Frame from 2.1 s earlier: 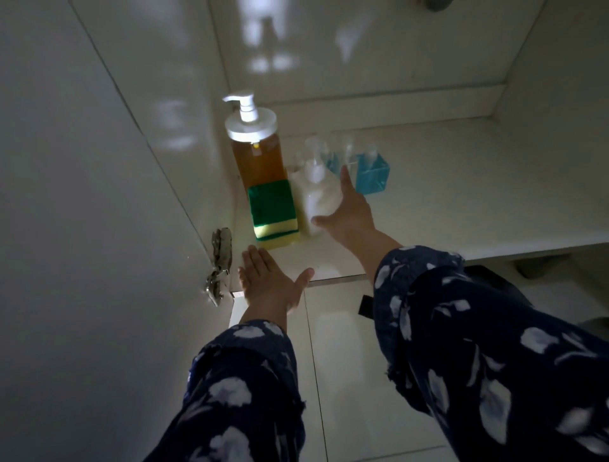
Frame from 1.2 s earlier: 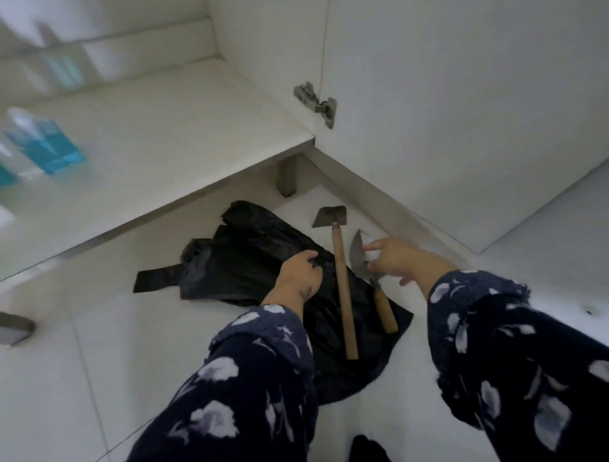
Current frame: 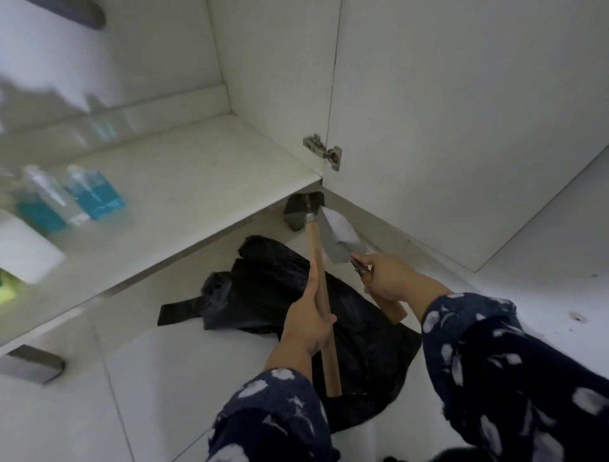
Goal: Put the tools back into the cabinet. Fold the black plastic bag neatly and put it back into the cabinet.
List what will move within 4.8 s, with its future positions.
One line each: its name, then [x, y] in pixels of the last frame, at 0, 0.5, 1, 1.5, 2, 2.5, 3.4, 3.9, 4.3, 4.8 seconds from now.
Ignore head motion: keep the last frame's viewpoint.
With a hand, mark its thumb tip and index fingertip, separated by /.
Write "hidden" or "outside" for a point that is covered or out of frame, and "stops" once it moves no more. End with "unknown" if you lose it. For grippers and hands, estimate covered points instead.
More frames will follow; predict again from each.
small hoe with long wooden handle: [321, 286] [223, 184] [224, 149] [232, 155] [231, 145] stops
metal trowel with wooden handle: [360, 265] [270, 171] [262, 156] [256, 148] [255, 144] [256, 140] [256, 140] hidden hidden hidden
black plastic bag: [304, 319] [304, 319] [304, 319] [304, 319] [304, 319] [304, 319] [299, 335] [330, 357] [332, 364] [339, 361]
left hand: [332, 314]/[310, 256] [229, 195]/[197, 145] [230, 145]/[206, 120] [235, 143]/[214, 122] [230, 149]/[221, 145] [248, 205]/[246, 201] [298, 316]/[289, 302] [320, 338]/[320, 322] [306, 344]/[297, 321] [302, 352]/[291, 321]
right hand: [365, 287]/[350, 251] [271, 180]/[266, 168] [261, 153]/[259, 149] [256, 142]/[253, 144] [257, 140]/[258, 141] [292, 206]/[287, 199] [314, 306]/[305, 290] [351, 340]/[355, 319] [357, 336]/[354, 320] [380, 331]/[377, 314]

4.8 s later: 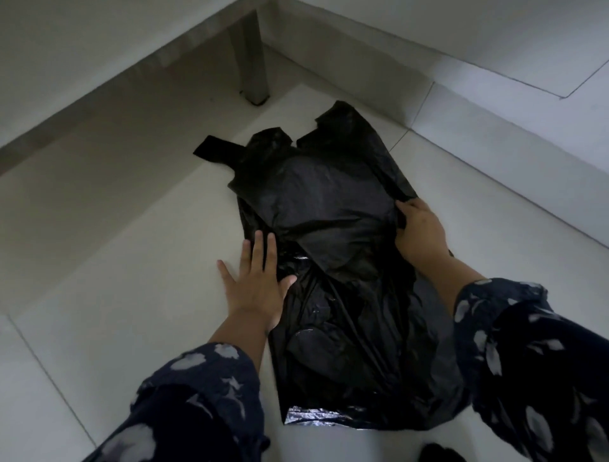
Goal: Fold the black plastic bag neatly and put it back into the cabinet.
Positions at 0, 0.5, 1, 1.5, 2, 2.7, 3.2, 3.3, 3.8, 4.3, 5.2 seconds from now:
black plastic bag: [341, 267] [346, 262] [344, 264] [350, 266] [351, 266] [342, 269] [349, 256] [350, 257] [351, 252] [355, 249] [340, 265]
left hand: [291, 269]/[270, 231] [312, 259]/[297, 230] [289, 246]/[271, 216] [301, 231]/[283, 202] [304, 247]/[272, 221] [286, 277]/[265, 242] [295, 251]/[285, 237] [297, 250]/[291, 241] [273, 263]/[278, 246] [295, 268]/[281, 237] [286, 247]/[281, 218]
right hand: [397, 224]/[389, 203] [378, 227]/[384, 200] [406, 224]/[422, 198] [422, 210]/[404, 205] [419, 230]/[422, 195] [348, 241]/[344, 214] [353, 230]/[353, 201] [353, 230]/[353, 202] [353, 231]/[353, 201] [341, 235]/[342, 205] [365, 238]/[362, 204]

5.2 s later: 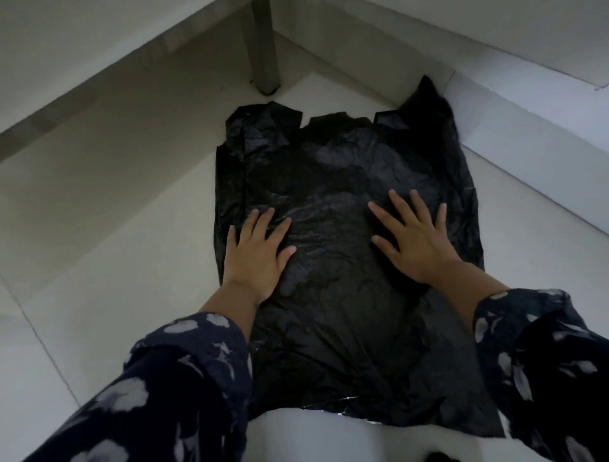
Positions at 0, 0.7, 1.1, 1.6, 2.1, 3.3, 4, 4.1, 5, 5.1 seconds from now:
black plastic bag: [347, 262] [350, 265] [348, 252] [342, 248] [369, 194] [351, 234] [343, 232] [343, 232] [340, 245] [340, 247]
left hand: [292, 241]/[287, 212] [277, 253]/[282, 222] [268, 226]/[276, 202] [238, 213]/[270, 206] [230, 142]/[268, 113] [311, 165]/[313, 122] [350, 229]/[330, 183] [346, 232]/[331, 185] [308, 230]/[295, 188] [312, 235]/[301, 192]
right hand: [374, 235]/[372, 199] [414, 249]/[404, 225] [416, 219]/[420, 197] [428, 193]/[401, 196] [496, 122]/[445, 88] [450, 221]/[430, 187] [412, 229]/[404, 198] [394, 222]/[380, 195] [391, 232]/[383, 194] [391, 234]/[383, 197]

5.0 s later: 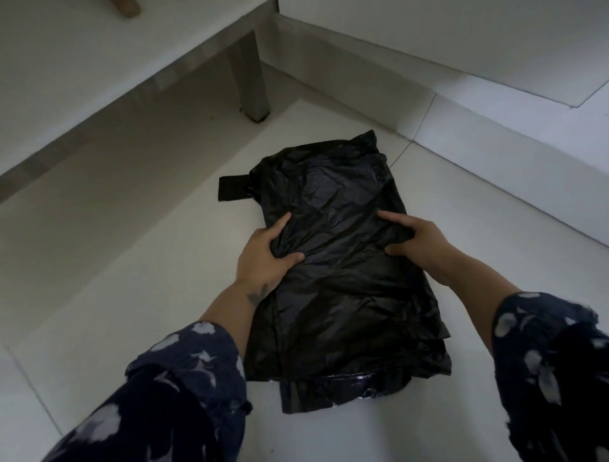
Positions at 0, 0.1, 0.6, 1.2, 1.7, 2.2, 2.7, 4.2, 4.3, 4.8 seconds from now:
black plastic bag: [338, 267] [338, 269] [328, 274] [316, 240] [334, 245] [334, 266] [332, 268] [64, 55] [64, 66] [64, 90]
left hand: [305, 253]/[290, 212] [310, 258]/[296, 216] [299, 264]/[290, 222] [257, 191]/[253, 180] [241, 179]/[261, 174] [313, 252]/[280, 210] [310, 257]/[276, 217] outside outside outside
right hand: [387, 252]/[377, 214] [387, 253]/[378, 216] [373, 260]/[366, 226] [375, 176]/[375, 164] [402, 157]/[377, 166] [356, 244]/[360, 207] [356, 242]/[360, 210] outside outside [2, 41]/[24, 33]

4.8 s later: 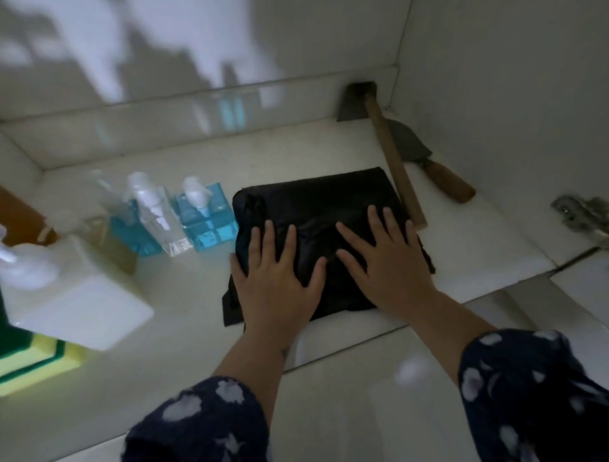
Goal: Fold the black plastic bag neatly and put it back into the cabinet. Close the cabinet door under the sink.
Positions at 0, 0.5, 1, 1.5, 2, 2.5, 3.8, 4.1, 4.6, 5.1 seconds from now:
black plastic bag: [322, 238] [321, 228] [332, 212] stops
left hand: [321, 260]/[289, 222] [325, 250]/[297, 217] [378, 454]/[321, 399] outside/[285, 453] unknown
right hand: [342, 249]/[341, 222] [349, 240]/[343, 215] [427, 457]/[410, 386] outside/[357, 429] unknown

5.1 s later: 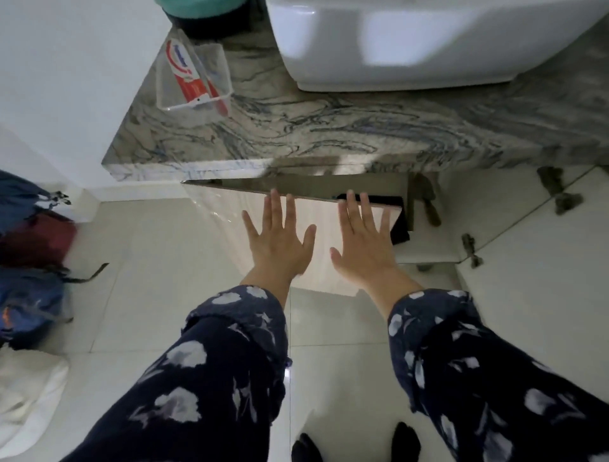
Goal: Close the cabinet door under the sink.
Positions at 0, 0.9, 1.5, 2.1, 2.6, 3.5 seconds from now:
light wood cabinet door: [547, 257] [547, 257] [547, 257] outside outside [532, 237]
left hand: [312, 223]/[288, 193] [349, 257]/[344, 219] outside outside outside [522, 248]/[480, 212]
right hand: [329, 242]/[345, 196] [403, 248]/[407, 215] outside outside outside [518, 247]/[513, 208]

